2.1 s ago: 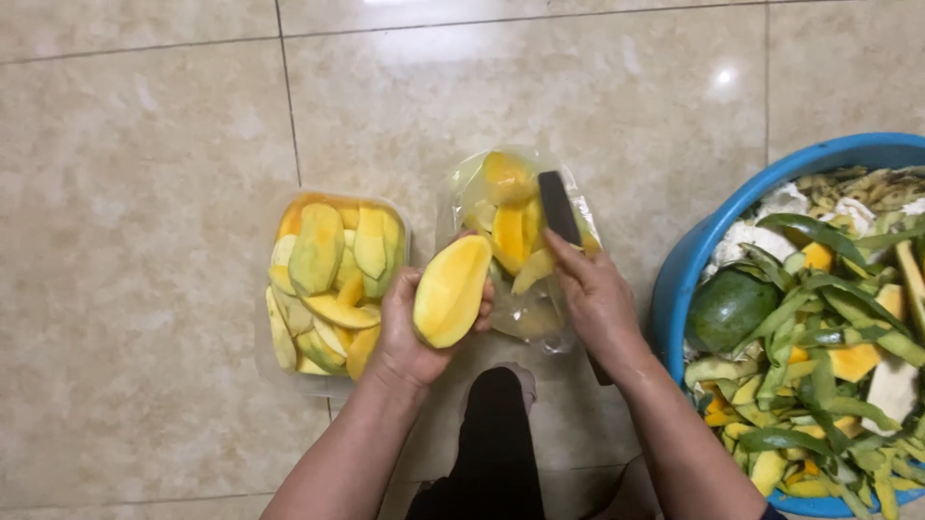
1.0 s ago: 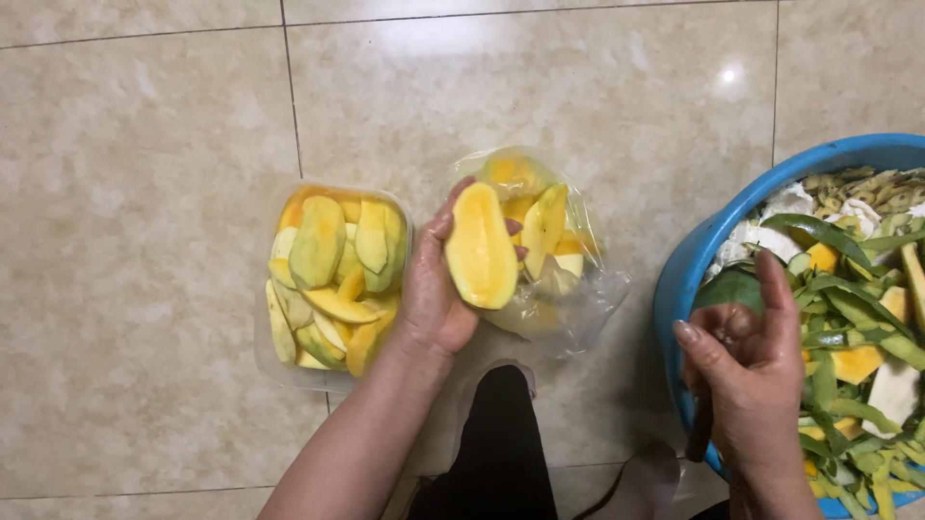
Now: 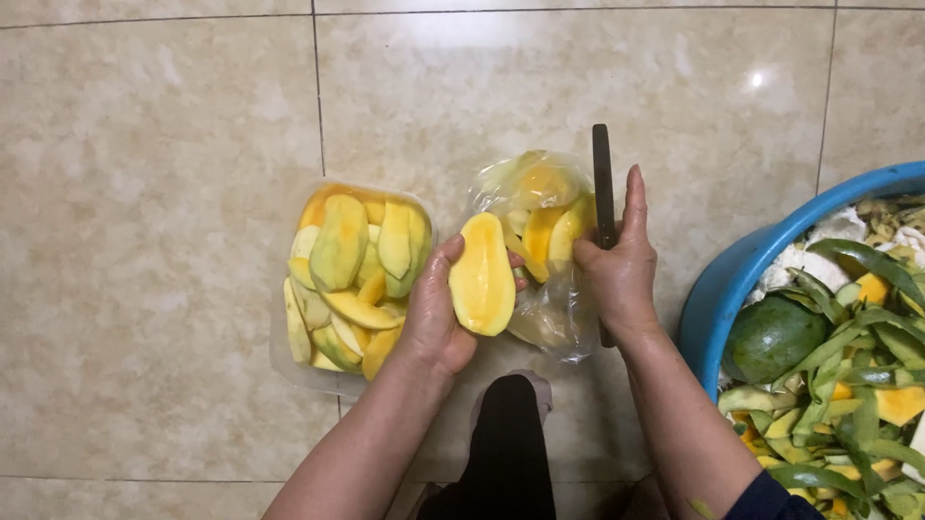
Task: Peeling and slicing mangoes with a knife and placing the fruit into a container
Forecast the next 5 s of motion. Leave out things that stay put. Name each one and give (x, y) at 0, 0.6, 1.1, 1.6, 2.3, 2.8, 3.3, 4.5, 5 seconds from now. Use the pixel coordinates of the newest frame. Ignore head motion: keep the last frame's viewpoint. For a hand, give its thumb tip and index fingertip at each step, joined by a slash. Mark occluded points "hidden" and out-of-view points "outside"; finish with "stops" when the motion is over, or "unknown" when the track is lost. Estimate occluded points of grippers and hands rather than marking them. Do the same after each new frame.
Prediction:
dark-bladed knife: (606, 231) (660, 233) outside outside outside outside outside (805, 380) (637, 390)
peeled yellow mango: (483, 274) (478, 274) (510, 293) (536, 294) (548, 297) (588, 312) (596, 302) (623, 296) (633, 290)
left hand: (453, 238)/(492, 242) (449, 234)/(488, 239) (487, 261)/(523, 255) (510, 259)/(544, 257) (537, 262)/(561, 249) (569, 256)/(597, 254) (580, 261)/(608, 235) (623, 253)/(634, 226) (644, 229)/(636, 209)
right hand: (581, 244)/(637, 167) (614, 240)/(698, 167) outside outside outside unknown

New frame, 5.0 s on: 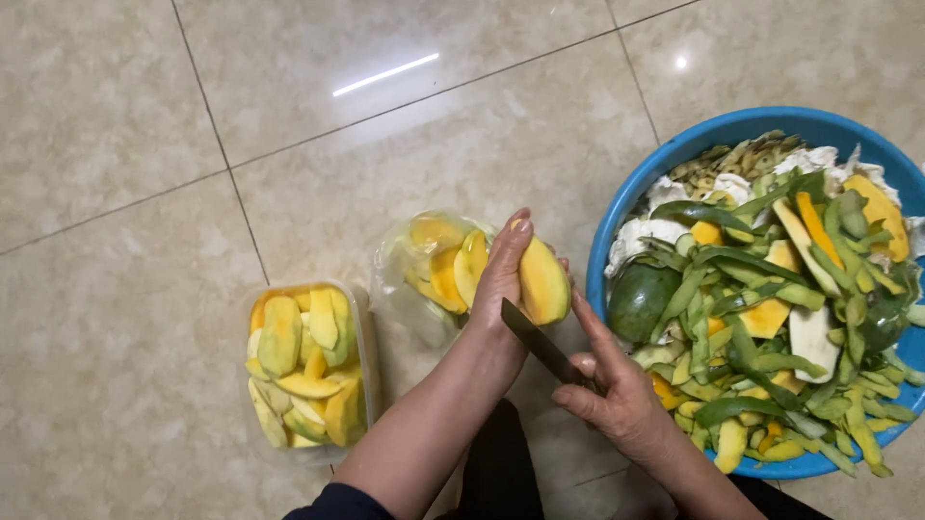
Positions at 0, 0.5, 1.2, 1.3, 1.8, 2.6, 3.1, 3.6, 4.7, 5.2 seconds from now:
dark-bladed knife: (564, 368) (572, 358) (560, 346) (564, 347) (579, 348) (578, 366) (583, 361) (629, 371) (602, 334) (603, 324)
peeled yellow mango: (542, 282) (551, 285) (554, 300) (555, 299) (557, 296) (551, 326) (546, 334) (588, 321) (556, 346) (559, 361)
left hand: (524, 229)/(524, 214) (531, 235)/(552, 255) (529, 254)/(555, 264) (528, 253)/(555, 268) (525, 255)/(551, 240) (537, 271)/(561, 267) (534, 277)/(559, 278) (582, 316)/(579, 259) (554, 340)/(579, 332) (556, 362)/(582, 342)
right hand: (554, 398)/(572, 299) (555, 387)/(581, 287) (563, 375)/(571, 297) (564, 374)/(571, 297) (578, 384)/(577, 290) (574, 395)/(569, 301) (578, 387)/(564, 307) (616, 391)/(604, 294) (597, 369)/(590, 283) (613, 354)/(603, 303)

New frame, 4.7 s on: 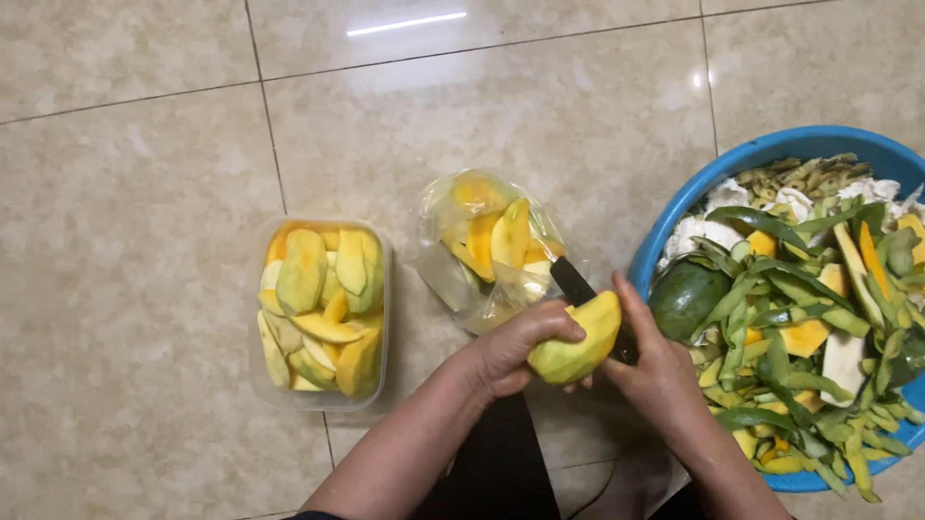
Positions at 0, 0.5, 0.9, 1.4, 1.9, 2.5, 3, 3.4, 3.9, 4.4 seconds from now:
dark-bladed knife: (614, 335) (616, 326) (661, 330) (734, 226) (611, 212) (575, 356) (583, 353) (573, 343) (571, 314) (577, 331)
peeled yellow mango: (575, 339) (576, 355) (599, 323) (525, 254) (610, 380) (500, 231) (511, 237) (515, 246) (532, 273) (544, 288)
yellow mango slice: hidden hidden hidden (629, 242) (495, 211) stops
left hand: (578, 333)/(599, 329) (575, 355)/(600, 340) (609, 374)/(608, 280) (536, 283)/(534, 246) (593, 400)/(627, 359) (467, 186)/(486, 156) (486, 191)/(503, 167) (493, 203)/(509, 181) (514, 233)/(537, 211) (524, 241)/(557, 234)
right hand: (601, 369)/(614, 283) (619, 357)/(621, 305) (629, 329)/(638, 274) (683, 237)/(720, 177) (574, 236)/(627, 152) (568, 381)/(581, 285) (568, 375)/(578, 288) (559, 363)/(566, 284) (554, 337)/(564, 258) (560, 365)/(573, 271)

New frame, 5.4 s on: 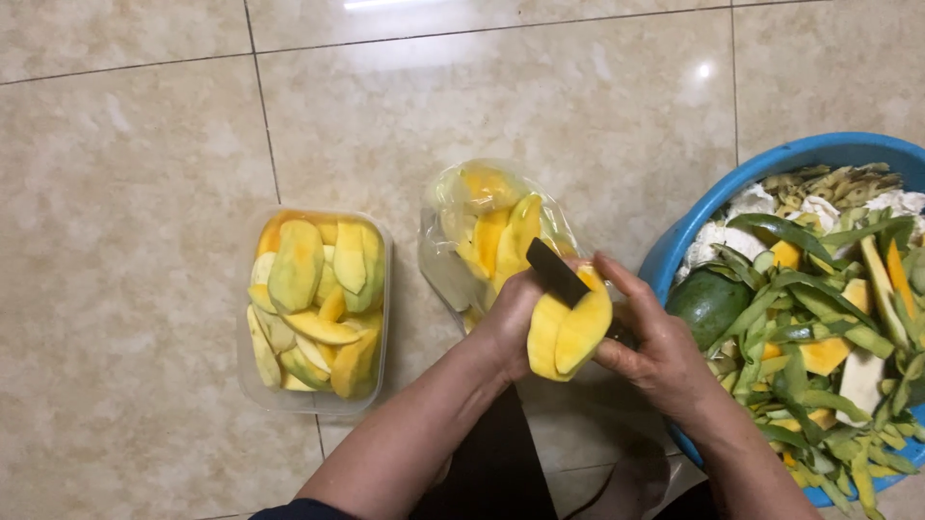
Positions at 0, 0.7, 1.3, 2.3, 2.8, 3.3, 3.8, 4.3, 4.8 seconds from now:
dark-bladed knife: (596, 311) (614, 325) (661, 288) (851, 442) outside (795, 462) (755, 427) (826, 438) outside
peeled yellow mango: (565, 325) (580, 332) (568, 312) (650, 270) (921, 368) stops
green mango: (705, 308) (705, 308) (705, 308) (705, 308) (705, 308) (700, 289) (677, 305) (759, 351) (906, 366)
yellow mango slice: hidden (596, 339) hidden (545, 261) stops
left hand: (566, 265)/(594, 265) (580, 345)/(603, 282) (575, 342)/(592, 269) (636, 302)/(649, 245) (680, 279)/(671, 234) (660, 285)/(646, 246) (645, 278)/(638, 249) (735, 359)/(710, 269) (829, 300)/(826, 261)
right hand: (582, 352)/(599, 256) (595, 370)/(610, 267) (640, 324)/(677, 243) outside outside (800, 446)/(789, 356) (762, 394)/(745, 335) (846, 421)/(831, 345) outside/(921, 369)

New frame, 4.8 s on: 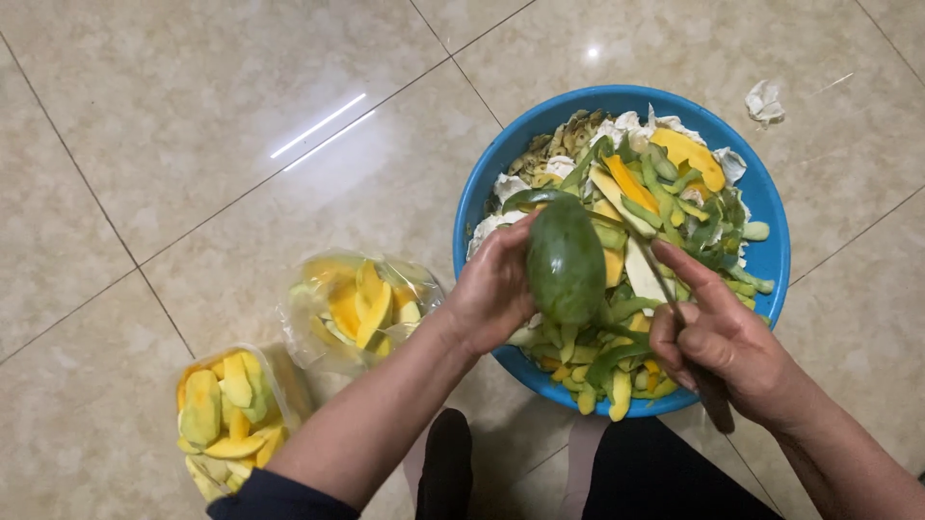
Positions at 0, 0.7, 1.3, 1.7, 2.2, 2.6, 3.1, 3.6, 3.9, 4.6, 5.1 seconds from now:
dark-bladed knife: (676, 311) (643, 331) (653, 311) (649, 293) (655, 304) (670, 291) (680, 313) (689, 334) (679, 330) (669, 277) (654, 251)
green mango: (565, 261) (603, 230) (626, 236) (623, 255) (609, 249) (613, 250) (652, 300) (613, 236) (614, 238) (630, 253) (634, 266)
long strip of mango peel: hidden hidden hidden hidden hidden hidden (692, 238) (724, 176) stops
left hand: (534, 240)/(562, 208) (573, 182)/(600, 192) (581, 202)/(625, 210) (591, 226)/(609, 225) (593, 224)/(599, 211) (603, 236)/(606, 211) (640, 283)/(658, 262) (585, 208)/(617, 205) (580, 209)/(622, 209) (600, 233)/(609, 214) (620, 242)/(625, 230)
right hand: (680, 338)/(649, 247) (624, 366)/(646, 254) (632, 349)/(647, 258) (628, 327)/(642, 246) (644, 321)/(664, 240) (661, 300)/(673, 236) (705, 251)/(690, 214) (684, 361)/(698, 264) (661, 367)/(681, 273) (665, 297)/(662, 234) (659, 253)/(646, 211)

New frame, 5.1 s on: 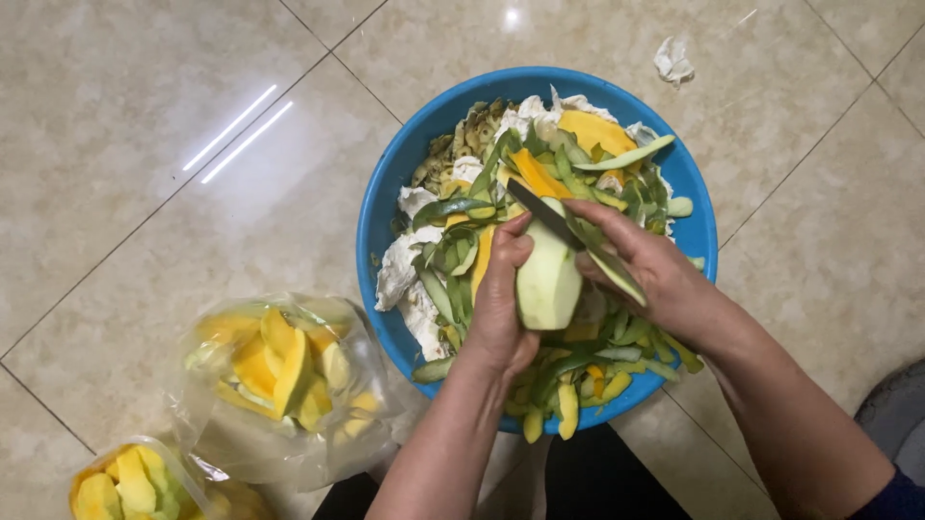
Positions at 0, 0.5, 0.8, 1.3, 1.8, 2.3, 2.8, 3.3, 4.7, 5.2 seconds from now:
dark-bladed knife: (575, 240) (597, 268) (592, 284) (620, 307) (611, 311) (601, 298) (584, 265) (590, 253) (604, 243) (612, 329)
green mango: (549, 267) (527, 254) (518, 244) (536, 239) (526, 236) (525, 238) (542, 253) (542, 260) (553, 270) (525, 243)
wide strip of green mango peel: (610, 264) (661, 309) (639, 314) (677, 332) (662, 336) (653, 325) (639, 288) (645, 282) hidden hidden
left hand: (536, 238)/(547, 219) (502, 231)/(519, 204) (493, 226)/(505, 198) (497, 216)/(518, 182) (486, 205)/(526, 195) (492, 211)/(506, 192) (525, 235)/(518, 192) (520, 242)/(519, 203) (532, 250)/(535, 205) (488, 214)/(528, 208)
right hand: (579, 244)/(563, 196) (612, 289)/(596, 211) (586, 312)/(593, 225) (616, 335)/(613, 241) (597, 348)/(603, 252) (592, 335)/(597, 239) (580, 289)/(580, 212) (590, 283)/(580, 217) (609, 267)/(604, 200) (602, 372)/(603, 267)

